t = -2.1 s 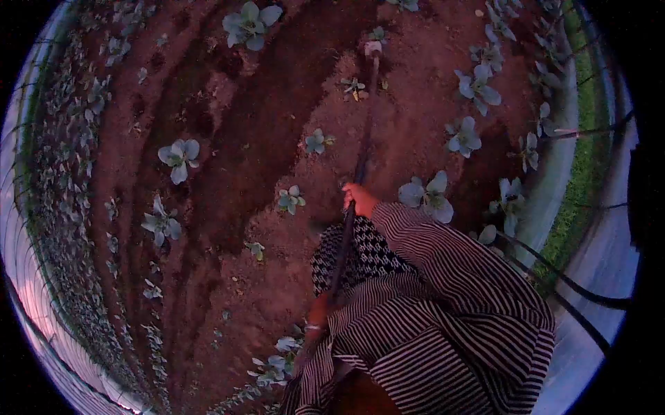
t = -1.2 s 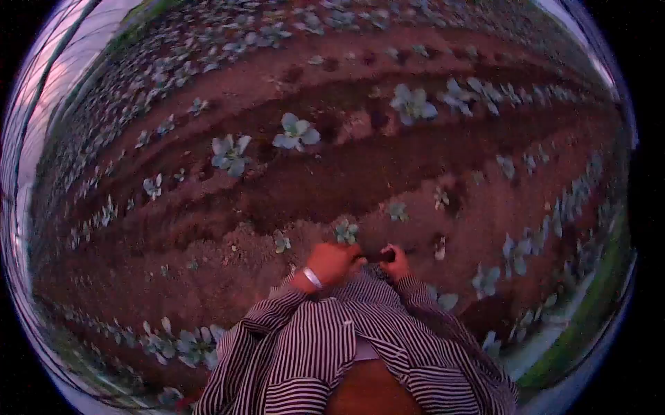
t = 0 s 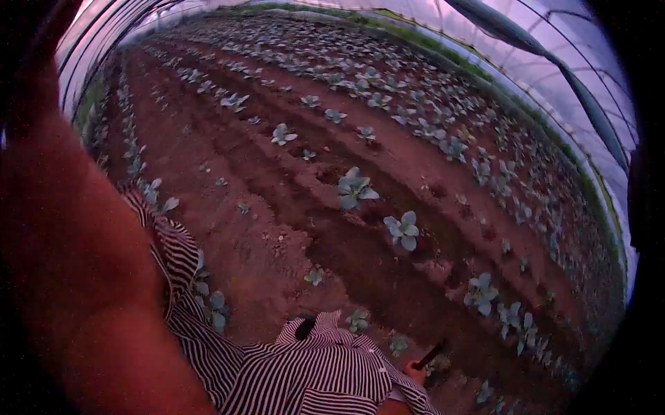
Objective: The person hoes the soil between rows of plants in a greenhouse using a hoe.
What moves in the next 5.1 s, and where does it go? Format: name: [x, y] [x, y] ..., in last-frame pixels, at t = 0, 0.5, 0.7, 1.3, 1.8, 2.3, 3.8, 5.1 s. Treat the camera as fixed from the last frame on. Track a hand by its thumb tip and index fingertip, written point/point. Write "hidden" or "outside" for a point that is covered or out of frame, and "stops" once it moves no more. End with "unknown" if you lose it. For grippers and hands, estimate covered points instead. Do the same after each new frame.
long-handled hoe: [424, 361] [440, 358] [437, 341] [453, 331] [455, 325] [451, 314] [426, 358] [400, 358]
right hand: [427, 362]/[423, 360] [429, 324]/[425, 323] [435, 322]/[431, 322] [444, 328]/[441, 327] [442, 320]/[440, 319] [423, 290]/[423, 288] [400, 352]/[395, 351] [375, 348]/[368, 350]

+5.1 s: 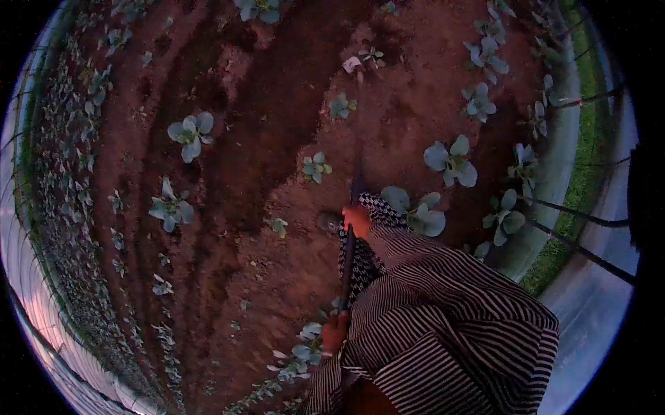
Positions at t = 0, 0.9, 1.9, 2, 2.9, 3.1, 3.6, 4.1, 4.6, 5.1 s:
long-handled hoe: [356, 187] [350, 195] [301, 267] [297, 266] [264, 289] [246, 304] [255, 327] [263, 321] [242, 339] [238, 363]
left hand: [344, 316]/[342, 324] [331, 319]/[322, 323] [291, 362]/[290, 360] [286, 364]/[286, 362] [265, 362]/[263, 362] [255, 365]/[255, 365] [250, 381]/[250, 380] [259, 378]/[258, 378] [251, 388]/[251, 385] [237, 402]/[239, 401]
right hand: [345, 207]/[347, 213] [339, 209]/[343, 216] [297, 285]/[297, 286] [288, 289]/[289, 291] [255, 300]/[259, 304] [242, 313]/[246, 316] [251, 333]/[253, 335] [263, 319]/[264, 317] [238, 344]/[242, 344] [239, 359]/[240, 358]

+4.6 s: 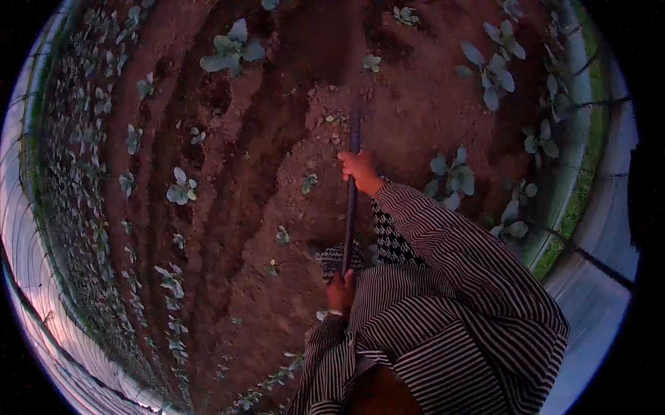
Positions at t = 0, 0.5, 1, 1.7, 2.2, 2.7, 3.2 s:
long-handled hoe: [355, 135] [321, 231] [318, 202] [295, 262] [274, 302] [284, 284] [271, 314]
left hand: [351, 272]/[343, 276] [302, 336]/[300, 339] [317, 292]/[311, 294] [289, 343]/[284, 341] [264, 362]/[263, 359] [286, 340]/[285, 340] [275, 361]/[273, 361]
right hand: [342, 158]/[347, 160] [312, 239]/[313, 240] [314, 207]/[317, 212] [284, 277]/[290, 282] [274, 302]/[278, 306] [283, 288]/[285, 290] [261, 325]/[266, 328]

